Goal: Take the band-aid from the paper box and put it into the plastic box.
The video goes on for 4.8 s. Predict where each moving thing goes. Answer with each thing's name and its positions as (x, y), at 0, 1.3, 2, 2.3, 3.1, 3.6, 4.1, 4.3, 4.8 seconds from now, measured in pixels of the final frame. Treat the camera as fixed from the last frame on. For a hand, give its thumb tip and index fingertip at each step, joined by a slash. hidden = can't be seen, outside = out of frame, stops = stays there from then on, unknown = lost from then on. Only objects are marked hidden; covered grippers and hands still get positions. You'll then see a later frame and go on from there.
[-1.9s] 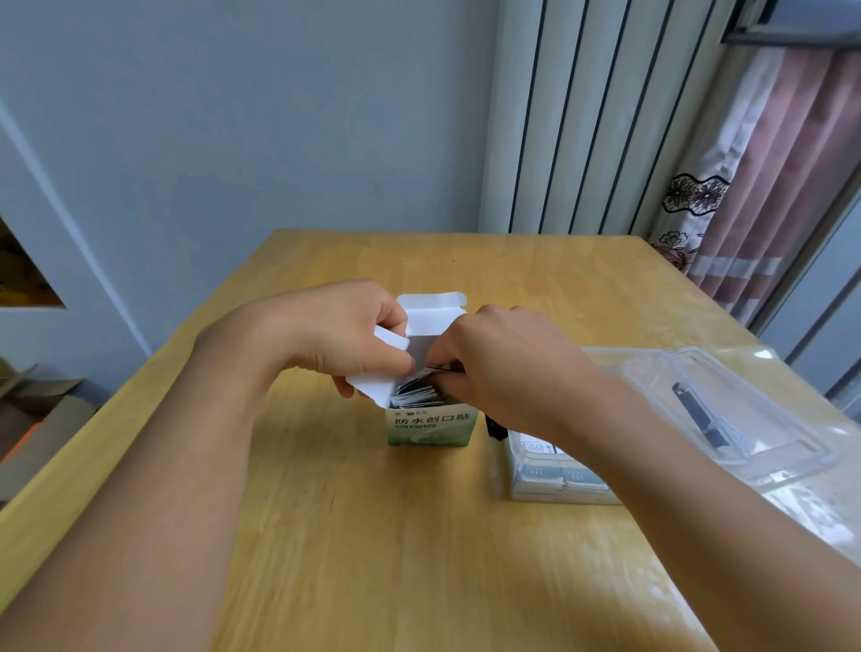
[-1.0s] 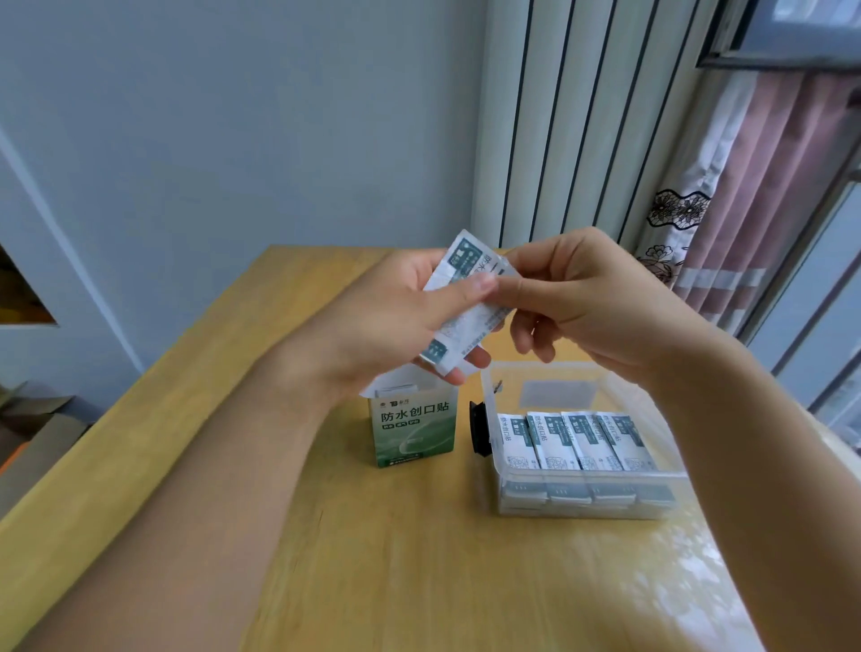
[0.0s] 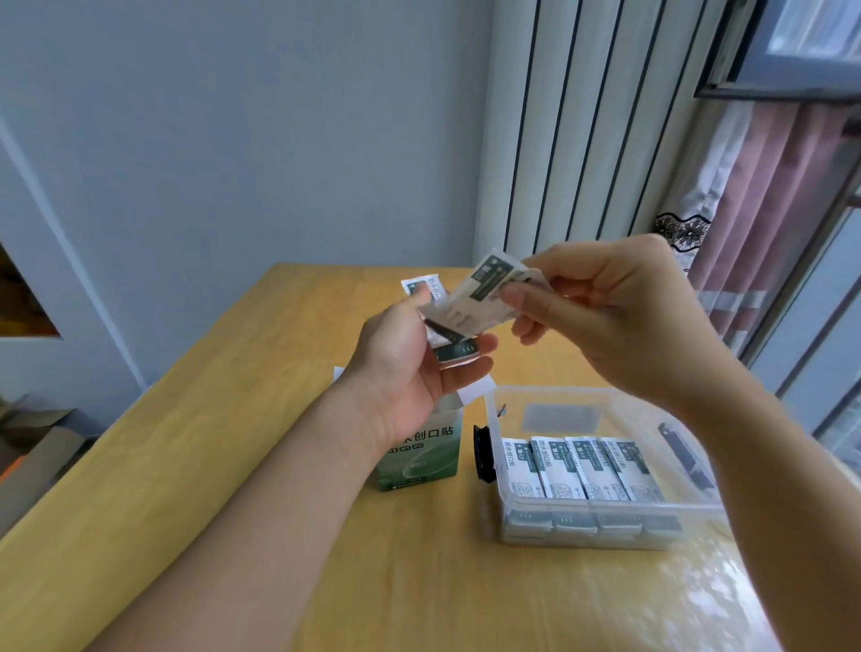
bunch of wrapped band-aids: (464, 308) (496, 341) (521, 307) (518, 294) (483, 349) (538, 399) (653, 440) (651, 463) (646, 472)
left hand: (428, 293)/(474, 303) (472, 291)/(543, 338) (539, 312)/(557, 318) (529, 317)/(562, 315) (475, 292)/(509, 314) (576, 353)/(579, 375) (625, 458)/(589, 436) (634, 530)/(599, 460) (643, 546)/(592, 500)
right hand: (513, 289)/(499, 287) (480, 398)/(473, 279) (568, 326)/(571, 340) (546, 346)/(540, 360) (534, 371)/(539, 386) (546, 352)/(539, 353) (643, 396)/(639, 395) (628, 425)/(615, 413) (625, 439)/(610, 427)

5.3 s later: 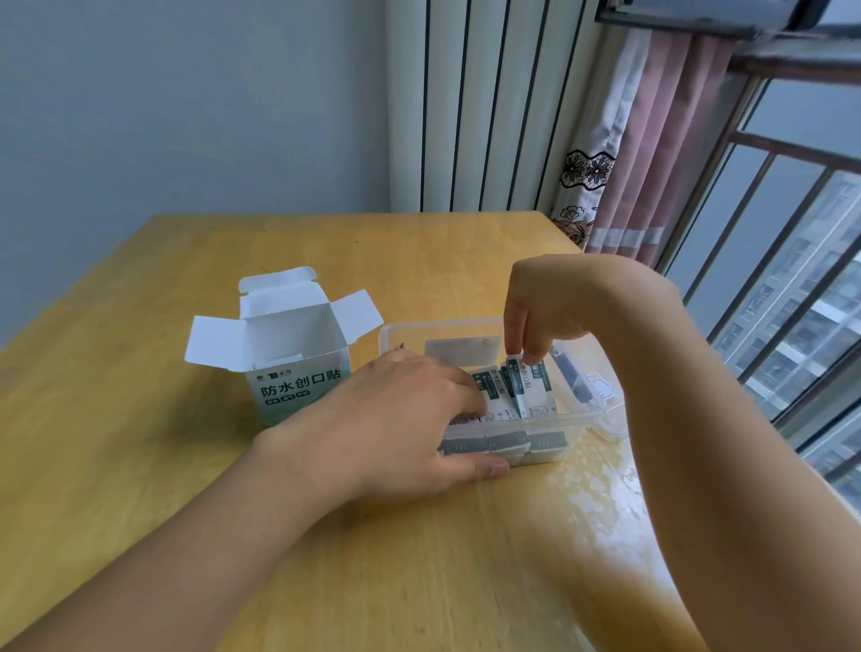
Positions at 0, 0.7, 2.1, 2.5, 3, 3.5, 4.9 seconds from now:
green and white paper band-aid box: (297, 371) (297, 371) (294, 379) (273, 391) (277, 392) (291, 378) (266, 406)
bunch of wrapped band-aids: hidden hidden hidden hidden (289, 399) (296, 352) (403, 291)
left hand: (517, 458)/(473, 429) (517, 458)/(504, 396) (291, 344)/(302, 329) (277, 370)/(304, 343) (280, 372)/(309, 347) (282, 313)/(300, 324) (394, 244)/(449, 284)
right hand: (528, 362)/(509, 352) (531, 388)/(516, 354) (324, 378)/(301, 358) (301, 405)/(287, 378) (279, 397)/(285, 388) (291, 351)/(302, 362) (414, 237)/(413, 245)

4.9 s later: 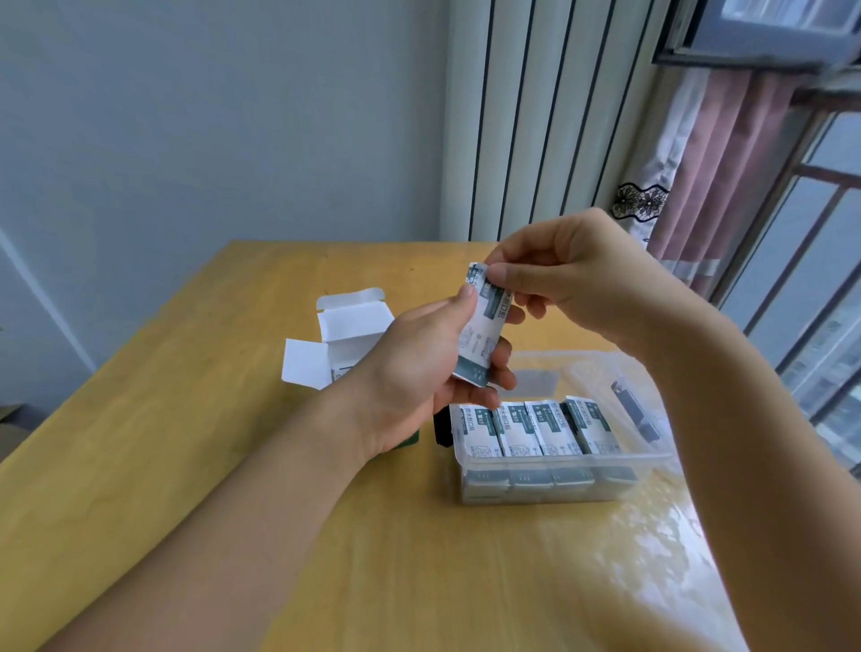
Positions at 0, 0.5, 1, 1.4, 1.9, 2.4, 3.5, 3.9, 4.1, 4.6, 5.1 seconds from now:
green and white paper band-aid box: (352, 366) (352, 366) (352, 366) (352, 366) (352, 366) (379, 397) (380, 403) (383, 381) (384, 380) (382, 385) (376, 384)
bunch of wrapped band-aids: (480, 325) (510, 413) (485, 423) (480, 429) stops
bunch of wrapped band-aids: hidden hidden hidden hidden hidden hidden hidden hidden hidden (394, 391) (399, 333)
left hand: (475, 282)/(522, 320) (479, 352)/(476, 378) (471, 364)/(468, 389) (471, 361)/(467, 388) (445, 328)/(437, 357) (370, 343)/(372, 353) (383, 349)/(373, 344) (374, 325)/(362, 327) (375, 326)/(364, 329) (374, 329)/(365, 333) (355, 316)/(363, 302)
right hand: (490, 275)/(489, 282) (498, 369)/(494, 376) (484, 396)/(480, 392) (478, 422)/(465, 399) (481, 405)/(461, 385) (414, 389)/(394, 390) (428, 418)/(414, 435) (358, 422)/(376, 436) (379, 397)/(429, 419) (413, 365)/(426, 389) (415, 328)/(424, 327)

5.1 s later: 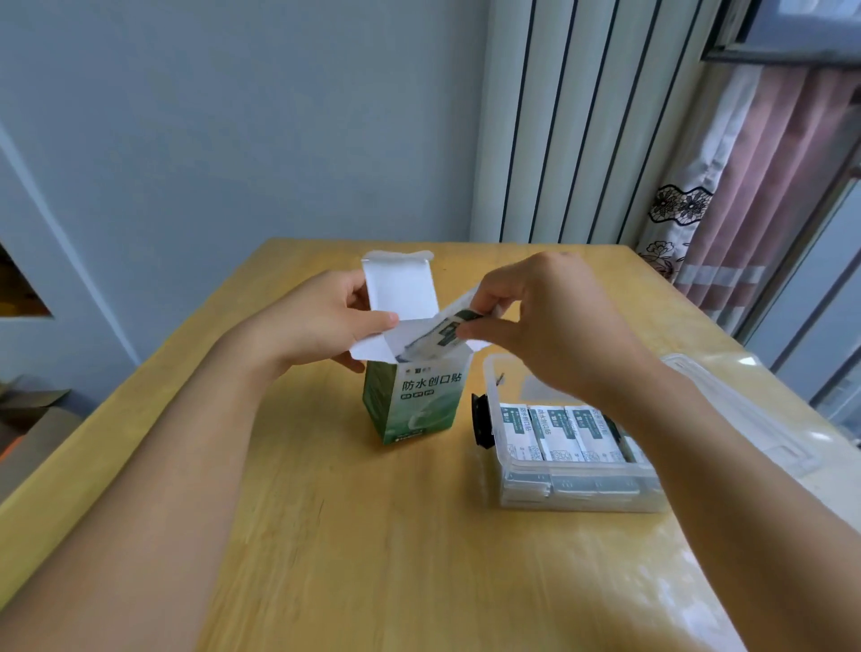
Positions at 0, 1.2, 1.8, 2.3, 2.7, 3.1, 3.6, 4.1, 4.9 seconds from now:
green and white paper band-aid box: (416, 382) (399, 347) (399, 347) (399, 347) (399, 347) (399, 347) (399, 347) (399, 347) (408, 389)
bunch of wrapped band-aids: (441, 332) (493, 278) (494, 289) (524, 299) (574, 305) (589, 413) (565, 432) (559, 436) (565, 441)
left hand: (396, 314)/(403, 301) (479, 245)/(518, 268) (523, 275)/(539, 307) (561, 315)/(543, 337) (574, 342)/(556, 320) (557, 486)/(542, 418) (537, 494)/(533, 425) (536, 493)/(529, 425) (386, 329)/(327, 348)
right hand: (458, 327)/(467, 327) (596, 236)/(586, 256) (504, 265)/(505, 188) (522, 276)/(521, 283) (575, 278)/(570, 285) (575, 376)/(569, 386) (557, 403)/(545, 405) (550, 431)/(532, 397) (445, 363)/(413, 370)

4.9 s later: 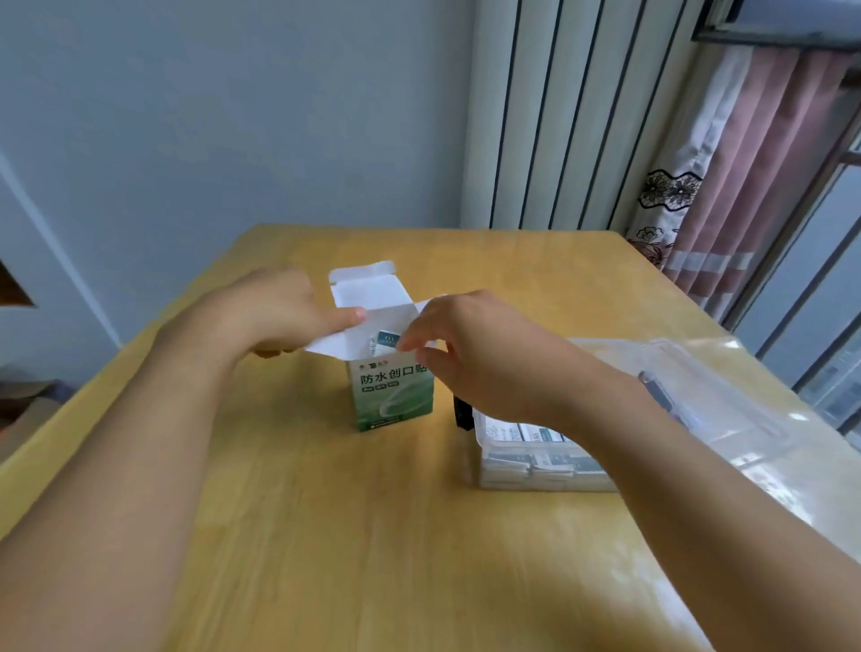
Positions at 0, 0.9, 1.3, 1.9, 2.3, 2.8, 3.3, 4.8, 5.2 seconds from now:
green and white paper band-aid box: (390, 372) (390, 367) (400, 346) (422, 324) (406, 320) (408, 337) (402, 304) stops
bunch of wrapped band-aids: hidden hidden hidden (432, 333) (434, 324) (486, 290) (484, 289) (500, 303) (504, 260)
left hand: (367, 313)/(307, 331) (382, 417)/(403, 375) (419, 333)/(411, 310) (433, 254)/(430, 313) (395, 297)/(413, 291) (392, 307)/(402, 323) (371, 227)/(347, 241) (497, 281)/(522, 309) (489, 261)/(493, 249)
right hand: (425, 345)/(393, 353) (425, 367)/(357, 335) (426, 352)/(383, 318) (415, 329)/(430, 345) (459, 308)/(449, 319) (509, 276)/(502, 297) (501, 276)/(494, 298) (516, 272)/(512, 275) (539, 296)/(546, 315)

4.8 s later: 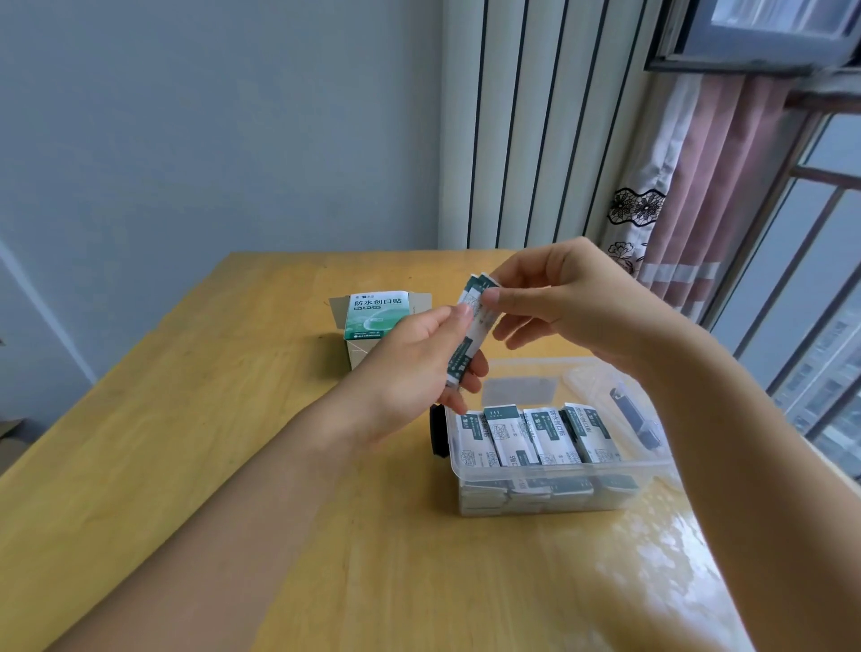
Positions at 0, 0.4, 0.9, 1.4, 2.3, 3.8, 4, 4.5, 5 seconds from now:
bunch of wrapped band-aids: (471, 329) (472, 289) (468, 320) (496, 348) (535, 349) (562, 440) stops
left hand: (466, 308)/(492, 334) (455, 291)/(460, 278) (472, 314)/(509, 324) (491, 315)/(546, 342) (509, 324)/(550, 353) (533, 391)/(490, 437) (533, 388)/(491, 437) (535, 389)/(504, 449) (543, 392)/(512, 443)
right hand: (484, 298)/(481, 301) (507, 322)/(515, 339) (501, 343)/(498, 366) (496, 302)/(486, 309) (538, 308)/(532, 304) (549, 428)/(530, 396) (554, 436)/(531, 396) (553, 436)/(528, 393) (590, 450)/(560, 390)

